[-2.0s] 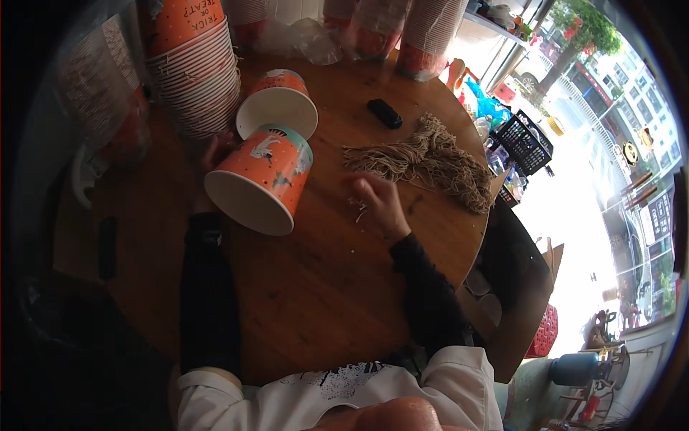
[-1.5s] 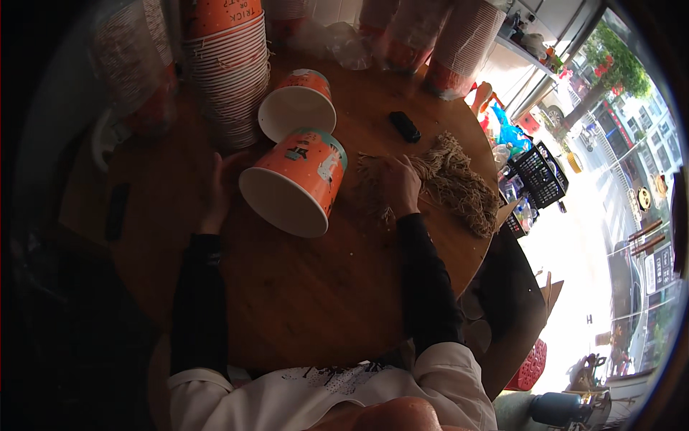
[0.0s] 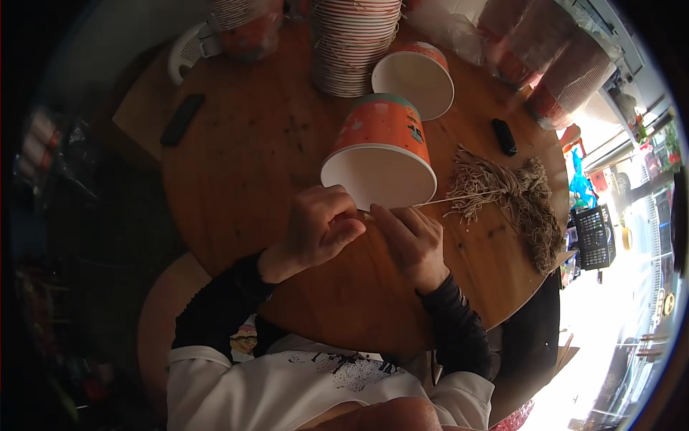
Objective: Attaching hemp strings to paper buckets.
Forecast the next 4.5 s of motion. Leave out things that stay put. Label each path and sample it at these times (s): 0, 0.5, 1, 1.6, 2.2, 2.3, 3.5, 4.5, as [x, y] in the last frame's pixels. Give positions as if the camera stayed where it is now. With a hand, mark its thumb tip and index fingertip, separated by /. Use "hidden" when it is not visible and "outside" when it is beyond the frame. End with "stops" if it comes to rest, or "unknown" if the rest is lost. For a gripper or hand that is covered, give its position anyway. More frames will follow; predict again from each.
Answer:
orange paper bucket: [380, 153] [380, 153] [380, 153] [462, 170] [390, 149] [376, 141] [379, 148] [367, 145]
single hemp string: [422, 204] [367, 209] [373, 216] [471, 216] [461, 215] [451, 190] [453, 222] [448, 206]
left hand: [368, 225]/[348, 221] [360, 214]/[356, 214] [354, 215]/[361, 213] [406, 207]/[411, 198] [398, 209]/[398, 188] [394, 202]/[391, 189] [391, 209]/[396, 199] [390, 222]/[394, 218]
right hand: [386, 229]/[377, 206] [372, 226]/[375, 213] [380, 223]/[382, 214] [458, 207]/[456, 207] [487, 184]/[481, 185] [460, 188]/[453, 189] [399, 204]/[404, 200] [403, 218]/[413, 200]

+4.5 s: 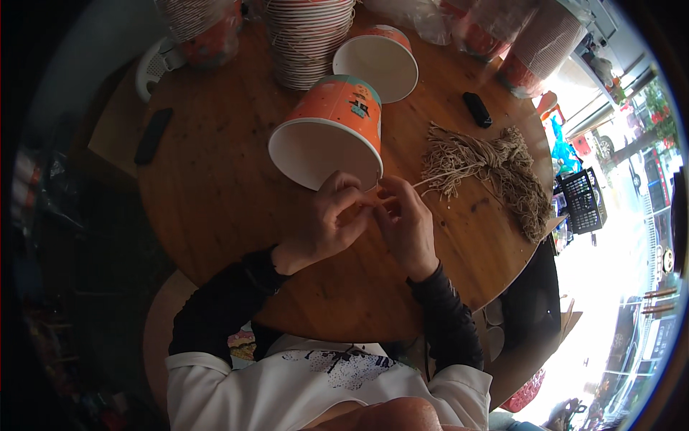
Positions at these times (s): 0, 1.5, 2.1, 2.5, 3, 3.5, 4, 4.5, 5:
single hemp string: [422, 183] [365, 239] [398, 218] [379, 215] [381, 217] [377, 210] [375, 216] [374, 216] [373, 209]
left hand: [364, 208]/[368, 203] [377, 209]/[380, 205] [365, 191]/[375, 194] [366, 190]/[374, 193] [367, 197]/[363, 194] [375, 210]/[380, 203] [371, 204]/[380, 202] stops
right hand: [378, 202]/[385, 182] [386, 203]/[383, 194] [411, 205]/[418, 195] [392, 207]/[395, 200] [401, 201]/[406, 198] [382, 214]/[381, 208] stops

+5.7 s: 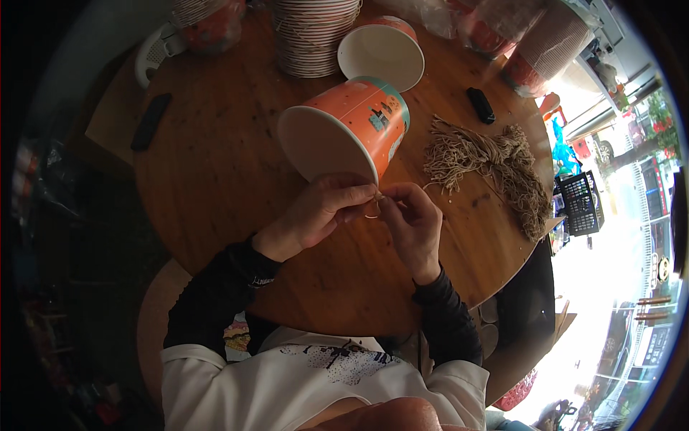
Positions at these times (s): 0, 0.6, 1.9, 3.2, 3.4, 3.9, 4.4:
orange paper bucket: [344, 129] [344, 128] [338, 129] [336, 125] [333, 121] [391, 120] [339, 257]
single hemp string: [374, 213] [376, 216] [395, 215] [386, 213] [386, 217] [455, 197] [471, 206]
left hand: [369, 188]/[376, 194] [373, 190]/[381, 192] [384, 204]/[395, 190] [369, 200]/[381, 194] [369, 198]/[383, 198] [351, 134]/[365, 130] [381, 200]/[390, 192]
right hand: [381, 201]/[382, 193] [389, 199]/[390, 190] [407, 196]/[412, 186] [386, 216]/[387, 219] [393, 221]/[393, 224] [483, 215]/[480, 217] [534, 166]/[528, 166]

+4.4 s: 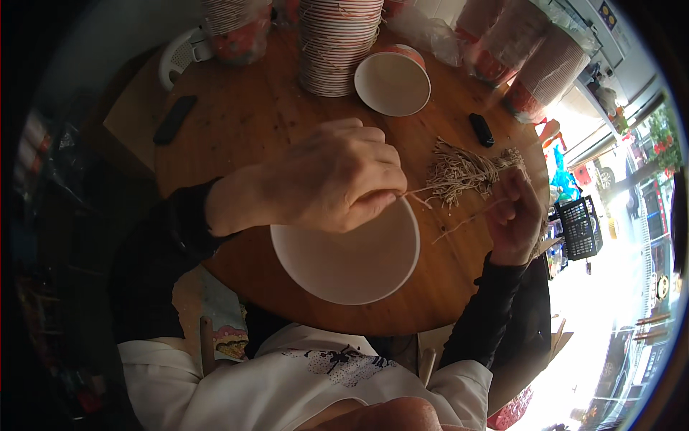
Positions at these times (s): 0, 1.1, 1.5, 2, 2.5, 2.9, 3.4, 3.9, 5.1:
orange paper bucket: [346, 246] [333, 167] [340, 157] [340, 157] [340, 157] [340, 157] [340, 157] [340, 157] [330, 157]
single hemp string: [463, 205] [450, 203] [403, 192] [388, 190] [344, 170] [354, 182] [348, 174] [403, 171] [370, 120]
left hand: [385, 195]/[393, 187] [320, 114]/[333, 102] [383, 211]/[383, 207] [385, 230]/[378, 225] [381, 240]/[370, 233] [392, 229]/[374, 233] [376, 219]/[374, 220] [350, 210]/[364, 180] [337, 200]/[359, 176]
right hand: [520, 173]/[515, 173] [518, 242]/[509, 228] [441, 201]/[432, 190] [431, 206]/[423, 190] [393, 235]/[387, 228] [399, 235]/[401, 231] [388, 233]/[393, 226] [481, 188]/[484, 186] [415, 215]/[406, 206]

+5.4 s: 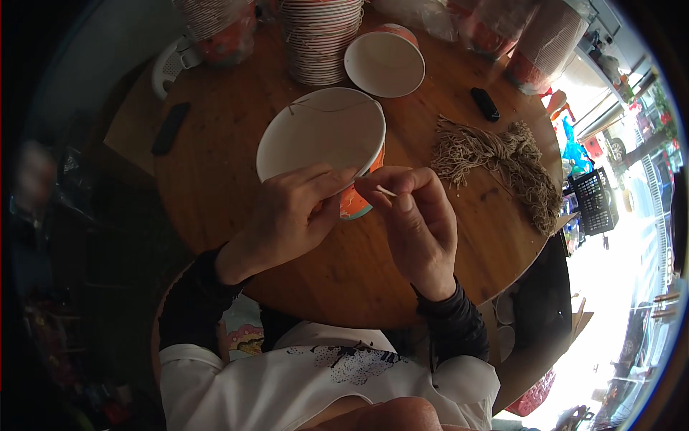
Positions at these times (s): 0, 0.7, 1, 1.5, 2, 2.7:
orange paper bucket: [325, 149] [337, 148] [337, 147] [344, 152] [353, 154] [364, 155]
single hemp string: [361, 105] [375, 103] [372, 100] [380, 108] [375, 117] [400, 125]
left hand: [337, 195]/[355, 170] [338, 186]/[349, 173] [342, 187]/[344, 181] [358, 205]/[358, 200] [383, 194]/[394, 186] [379, 185]/[385, 176]
right hand: [409, 193]/[398, 188] [393, 194]/[390, 190] [382, 193]/[385, 192] [380, 197]/[385, 192] [389, 207]/[395, 201] [395, 199]/[392, 197]

